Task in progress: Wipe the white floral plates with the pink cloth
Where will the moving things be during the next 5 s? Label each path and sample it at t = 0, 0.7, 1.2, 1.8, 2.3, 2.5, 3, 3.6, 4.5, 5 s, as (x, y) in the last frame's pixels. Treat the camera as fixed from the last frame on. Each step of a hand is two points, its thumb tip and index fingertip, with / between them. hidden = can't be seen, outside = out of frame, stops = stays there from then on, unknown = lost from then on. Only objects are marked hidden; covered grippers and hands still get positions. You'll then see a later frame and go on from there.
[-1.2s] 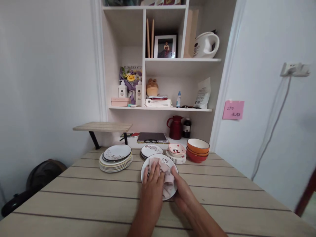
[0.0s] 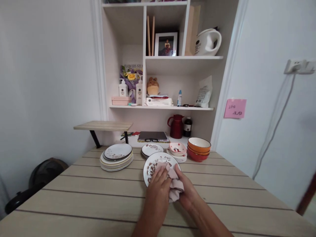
white floral plate: (162, 174) (159, 176) (161, 174) (165, 172) (158, 180) (162, 176) (158, 180) (155, 181) (162, 176) (160, 178)
pink cloth: (169, 181) (168, 181) (161, 176) (162, 178) (155, 172) (159, 176) (151, 171) (159, 175) (162, 180) (155, 173)
left hand: (167, 184)/(172, 179) (166, 185)/(174, 179) (160, 182)/(164, 174) (161, 183)/(165, 173) (152, 178)/(156, 166) (157, 181)/(160, 171) (149, 176)/(150, 165) (157, 181)/(160, 168) (160, 183)/(167, 175) (155, 176)/(162, 171)
right hand: (173, 165)/(162, 169) (172, 165)/(158, 170) (175, 164)/(163, 167) (177, 164)/(166, 166) (169, 166)/(159, 171) (174, 164)/(162, 168) (169, 166)/(159, 170) (166, 167)/(157, 169) (173, 166)/(162, 171) (171, 166)/(160, 169)

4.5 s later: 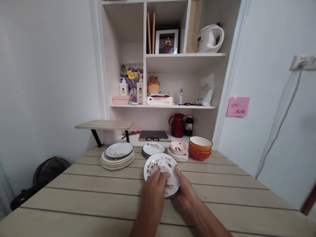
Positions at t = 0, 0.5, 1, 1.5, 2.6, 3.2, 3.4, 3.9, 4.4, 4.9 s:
white floral plate: (162, 175) (160, 176) (156, 180) (157, 177) (163, 172) (163, 171) (158, 176) (165, 169) (164, 171) (159, 176)
pink cloth: (162, 178) (156, 172) (160, 175) (165, 177) (166, 172) (168, 172) (163, 171) (169, 175) (156, 171) (154, 168)
left hand: (161, 182)/(168, 174) (156, 175)/(162, 170) (159, 178)/(167, 173) (163, 182)/(170, 176) (172, 186)/(174, 177) (167, 182)/(169, 177) (165, 180)/(170, 172) (168, 184)/(172, 176) (159, 178)/(161, 172) (155, 175)/(158, 165)
right hand: (174, 165)/(163, 170) (172, 165)/(161, 168) (168, 166)/(157, 169) (169, 166)/(158, 169) (176, 163)/(164, 166) (176, 162)/(164, 164) (171, 164)/(159, 167) (179, 161)/(166, 162) (177, 163)/(166, 163) (171, 165)/(160, 167)

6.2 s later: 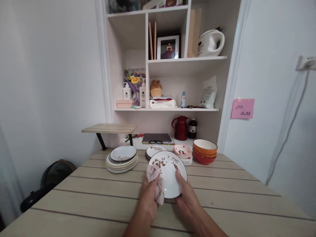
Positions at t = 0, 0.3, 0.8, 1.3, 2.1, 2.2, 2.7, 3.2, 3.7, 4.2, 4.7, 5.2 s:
white floral plate: (167, 174) (167, 173) (174, 181) (170, 173) (176, 179) (175, 174) (175, 174) (176, 176) (177, 180) (175, 173) (175, 175) (175, 181)
pink cloth: (156, 181) (154, 179) (163, 183) (161, 180) (164, 183) (165, 183) (163, 183) (165, 185) (165, 185) (163, 183) stops
left hand: (161, 173)/(158, 169) (160, 173)/(157, 167) (168, 178)/(165, 171) (167, 175)/(160, 169) (169, 178)/(167, 172) (170, 176)/(166, 171) (166, 180)/(164, 174) (167, 185)/(171, 176) (166, 185)/(167, 175) (167, 175)/(166, 174) (163, 183)/(164, 175) (166, 181)/(165, 176)
right hand: (175, 169)/(171, 167) (177, 168)/(174, 162) (183, 166)/(182, 166) (180, 167)/(181, 164) (185, 164)/(182, 161) (185, 164)/(183, 160) (181, 168)/(180, 160) (183, 170)/(183, 163) (182, 169)/(183, 169) (183, 165)/(183, 159) (181, 169)/(181, 158) (181, 169)/(180, 167)

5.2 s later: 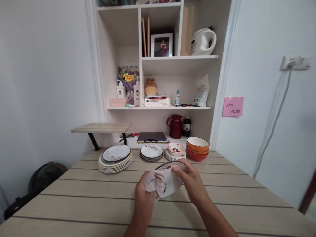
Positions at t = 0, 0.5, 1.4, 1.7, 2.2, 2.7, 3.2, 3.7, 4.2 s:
white floral plate: (167, 179) (163, 171) (171, 179) (167, 171) (165, 173) (169, 177) (162, 169) (170, 175) (166, 170)
left hand: (158, 179)/(158, 175) (155, 172)/(152, 168) (160, 185)/(160, 176) (158, 174)/(155, 170) (157, 177)/(155, 173) (158, 178)/(155, 174) (159, 175)/(155, 171) (162, 181)/(159, 178) (163, 171)/(158, 170)
right hand: (173, 167)/(173, 165) (172, 164)/(168, 158) (176, 169)/(177, 167) (175, 163)/(174, 156) (174, 165)/(174, 153) (173, 169)/(170, 163) (169, 166)/(165, 162) (178, 168)/(174, 157) (175, 162)/(174, 158)

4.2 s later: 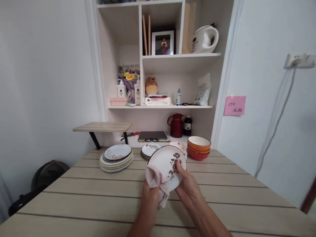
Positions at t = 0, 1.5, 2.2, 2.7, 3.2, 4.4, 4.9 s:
pink cloth: (157, 183) (159, 185) (158, 190) (159, 185) hidden (149, 161) (165, 171)
left hand: (164, 171)/(159, 169) (165, 178)/(160, 177) (163, 182)/(159, 175) (164, 179)/(158, 177) unknown
right hand: (176, 162)/(175, 158) (179, 162)/(178, 153) (178, 167)/(178, 151) (177, 162)/(172, 161) (170, 166)/(168, 164) (171, 170)/(169, 171) (171, 172)/(168, 169)

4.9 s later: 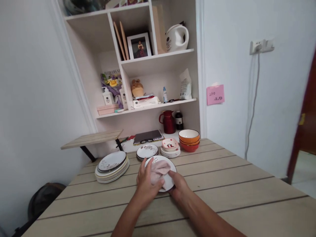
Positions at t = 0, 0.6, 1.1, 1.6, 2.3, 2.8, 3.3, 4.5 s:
white floral plate: (161, 174) (156, 178) (154, 179) (156, 177) (157, 178) (155, 180) (150, 190) (157, 178)
pink cloth: (159, 171) (156, 178) (159, 179) (155, 178) (157, 180) (148, 175) (153, 176) (150, 172)
left hand: (159, 181)/(153, 161) (151, 185)/(156, 173) (153, 185)/(157, 181) (153, 183)/(154, 182) (153, 184)/(155, 182) (147, 179)/(149, 174) (151, 181)/(154, 170) (154, 182)/(155, 175)
right hand: (166, 170)/(163, 168) (161, 168)/(159, 168) (161, 166)/(158, 168) (164, 166)/(161, 169) (165, 166)/(159, 169) (163, 166)/(157, 170) (157, 169)/(152, 171) (166, 164)/(156, 168)

